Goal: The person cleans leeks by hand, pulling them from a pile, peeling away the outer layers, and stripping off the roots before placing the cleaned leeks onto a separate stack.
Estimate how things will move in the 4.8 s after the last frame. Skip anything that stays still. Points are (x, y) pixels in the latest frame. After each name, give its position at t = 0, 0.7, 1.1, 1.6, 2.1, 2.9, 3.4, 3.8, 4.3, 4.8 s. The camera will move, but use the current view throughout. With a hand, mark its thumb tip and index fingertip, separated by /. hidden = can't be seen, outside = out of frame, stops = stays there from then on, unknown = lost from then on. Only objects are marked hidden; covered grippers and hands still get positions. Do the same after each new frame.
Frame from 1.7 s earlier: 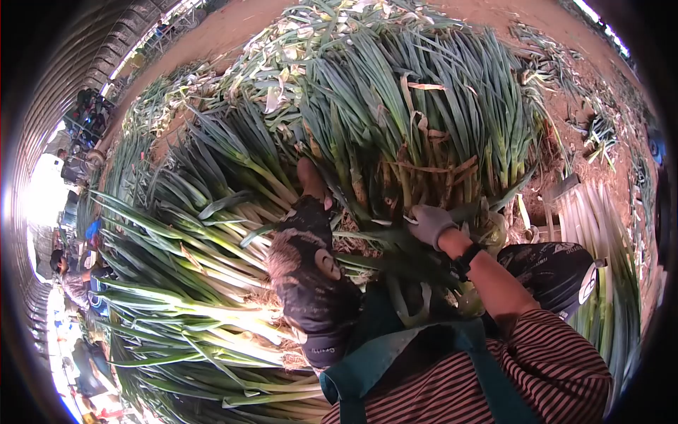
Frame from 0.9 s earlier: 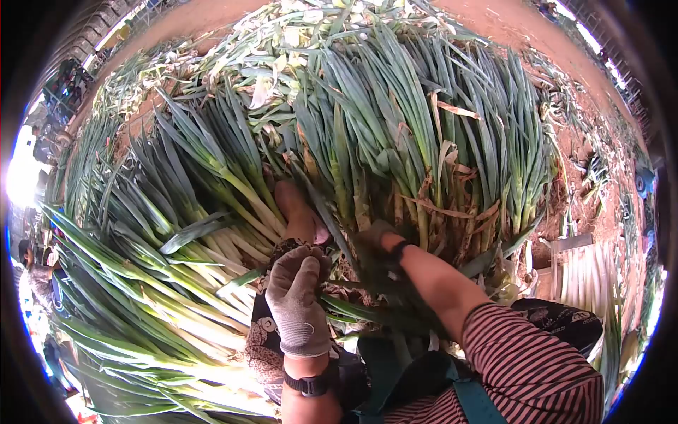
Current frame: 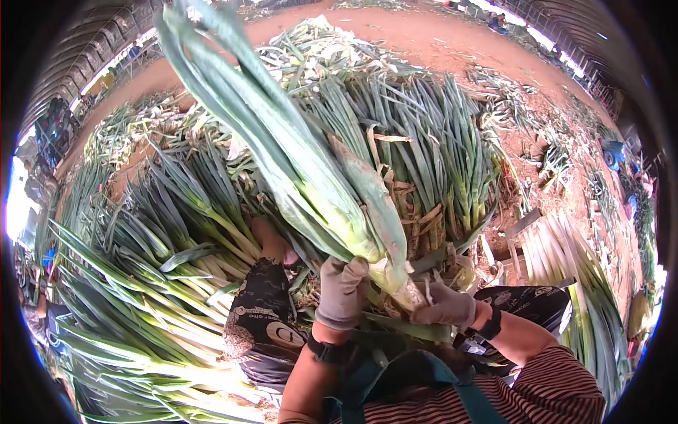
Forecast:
large leek with broad green leaves: (326, 204) (411, 249) (368, 255) (272, 211) (431, 185) (446, 153) (463, 156) (416, 165) (419, 177) (293, 214)
left hand: (362, 263)/(368, 244) (400, 293)/(404, 279) (367, 292)/(363, 270) (269, 225)/(255, 223) (407, 266)/(403, 264) (449, 204)/(441, 207) (445, 219)/(450, 227) (440, 279)/(431, 278) (337, 259)/(347, 218) (322, 212)/(327, 212)
right hand: (413, 319)/(397, 299) (452, 283)/(431, 293) (454, 339)/(445, 335) (481, 327)/(490, 293) (430, 311)/(421, 299) (455, 310)/(446, 276) (460, 332)/(452, 320) (468, 329)/(460, 307) (455, 316)/(458, 304) (410, 326)/(382, 308)

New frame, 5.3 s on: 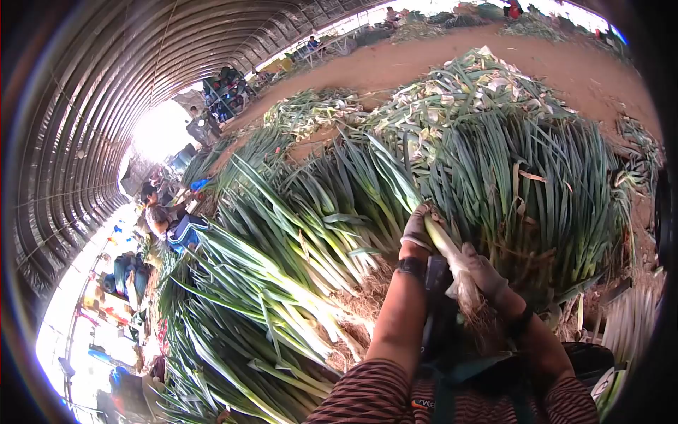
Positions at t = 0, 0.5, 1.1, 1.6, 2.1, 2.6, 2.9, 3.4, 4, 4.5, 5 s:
large leek with broad green leaves: (416, 207) (390, 218) (386, 212) (460, 190) (483, 187) (515, 176) (475, 182) (500, 189) (455, 198) (397, 215) (396, 248)
left hand: (428, 203)/(429, 204) (397, 206)/(399, 209) (382, 204)/(394, 209) (465, 203)/(465, 189) (490, 236)/(486, 225) (475, 262)/(473, 259) (489, 206)/(488, 198) (535, 316)/(542, 314) (459, 182)/(462, 184) (388, 193)/(393, 203) (395, 243)/(396, 229)
right hand: (466, 249)/(450, 266) (484, 322)/(474, 321) (529, 319)/(554, 273) (487, 317)/(489, 306) (508, 293)/(520, 280) (533, 279)/(548, 268) (527, 294)/(540, 276) (532, 282)/(543, 276) (495, 299)/(508, 277) (564, 316)/(569, 311) (469, 282)/(475, 267)

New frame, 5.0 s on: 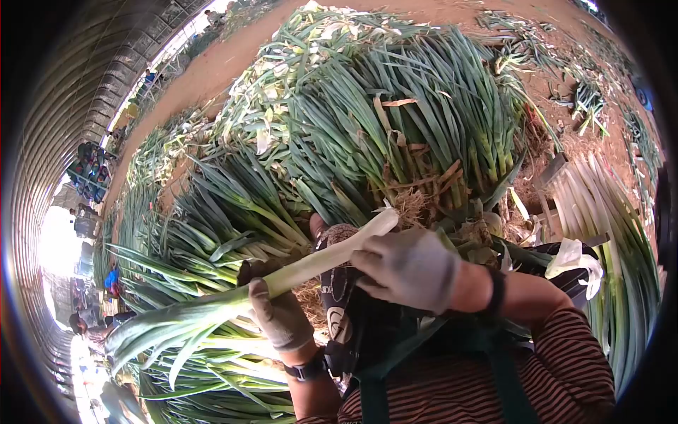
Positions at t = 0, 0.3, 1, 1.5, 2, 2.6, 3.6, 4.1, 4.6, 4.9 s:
large leek with broad green leaves: (260, 290) (257, 301) (261, 313) (198, 338) hidden hidden hidden hidden hidden hidden
leek with a yellowed outer leaf: (337, 201) (337, 201) (337, 201) (337, 201) (337, 201) (347, 234) (355, 230) (348, 234) (345, 236) (322, 226)
left hand: (256, 284)/(253, 262) (265, 292)/(253, 274) (275, 323)/(249, 286) (178, 339)/(174, 322) (203, 373)/(206, 364) (261, 286)/(262, 277) (257, 351)/(254, 349) (274, 221)/(271, 214) (307, 235)/(309, 230) (299, 236)/(298, 236)
right hand: (370, 278)/(367, 259) (345, 273)/(336, 257) (389, 211)/(383, 218) (450, 191)/(446, 191) (391, 278)/(394, 270) (388, 263)/(387, 254) (411, 301)/(411, 301) (394, 277)/(400, 270) (388, 284)/(400, 276) (375, 277)/(385, 267)

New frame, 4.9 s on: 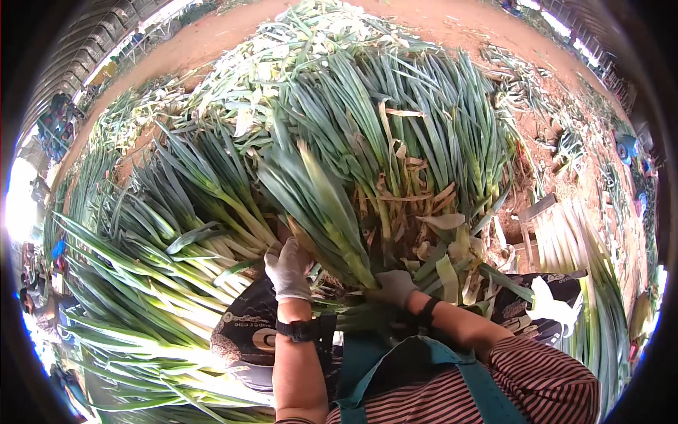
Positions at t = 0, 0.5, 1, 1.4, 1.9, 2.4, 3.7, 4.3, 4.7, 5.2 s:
leek with a yellowed outer leaf: (337, 235) (281, 213) (290, 222) (285, 250) (312, 256) (319, 259) (326, 192) (283, 204) (257, 264) (230, 279)
left hand: (288, 239)/(286, 239) (313, 243)/(310, 236) (287, 240)/(289, 233) (284, 247)/(291, 243) (293, 245)/(300, 240) (297, 249)/(306, 247) (331, 224)/(337, 232) (401, 284)/(398, 277) (215, 250)/(256, 227) (174, 235)/(212, 225)
right hand: (366, 294)/(375, 284) (331, 256)/(342, 250) (332, 243)/(325, 237) (364, 326)/(356, 306) (458, 369)/(460, 357) (386, 282)/(392, 250) (406, 296)/(413, 267) (415, 310)/(420, 282) (399, 324)/(403, 297) (365, 349)/(357, 360)

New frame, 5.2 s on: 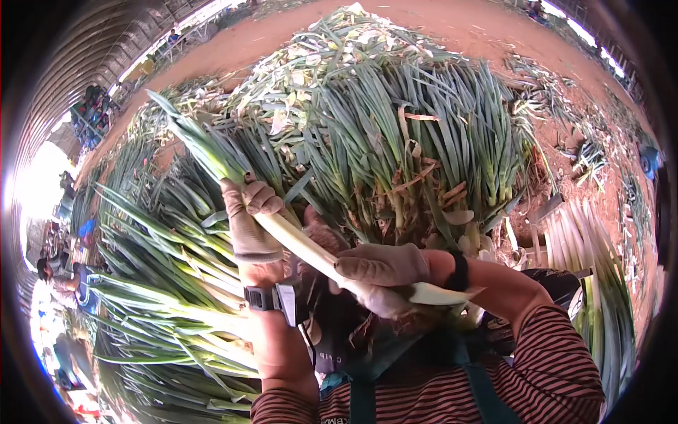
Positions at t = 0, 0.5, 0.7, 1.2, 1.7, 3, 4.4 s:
leek with a yellowed outer leaf: (254, 201) (279, 218) (286, 223) (287, 230) (266, 227) (172, 249) hidden
slender leek with dry brown skin: hidden hidden hidden hidden hidden (336, 180) (342, 192)
left hand: (218, 184)/(247, 178) (263, 190)/(272, 202) (266, 186)/(274, 198) (263, 188)/(269, 200) (252, 193)/(256, 204) (156, 251)/(156, 235) (280, 190)/(283, 186)
right hand: (339, 264)/(340, 293) (404, 293)/(388, 307) (420, 319)/(422, 322) (439, 313)/(447, 266) (428, 351)/(442, 336) (423, 198)/(417, 195) (354, 226)/(358, 226)

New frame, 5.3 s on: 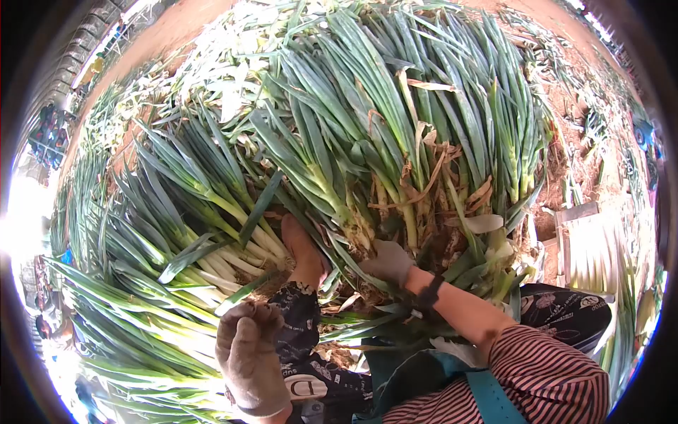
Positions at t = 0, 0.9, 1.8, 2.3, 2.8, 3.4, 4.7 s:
slender leek with dry brown skin: (331, 196) (329, 204) hidden hidden hidden (332, 383) (338, 250)
left hand: (243, 323)/(246, 306) (440, 350)/(437, 347) unknown
right hand: (360, 265)/(371, 250) (483, 351)/(483, 327) unknown

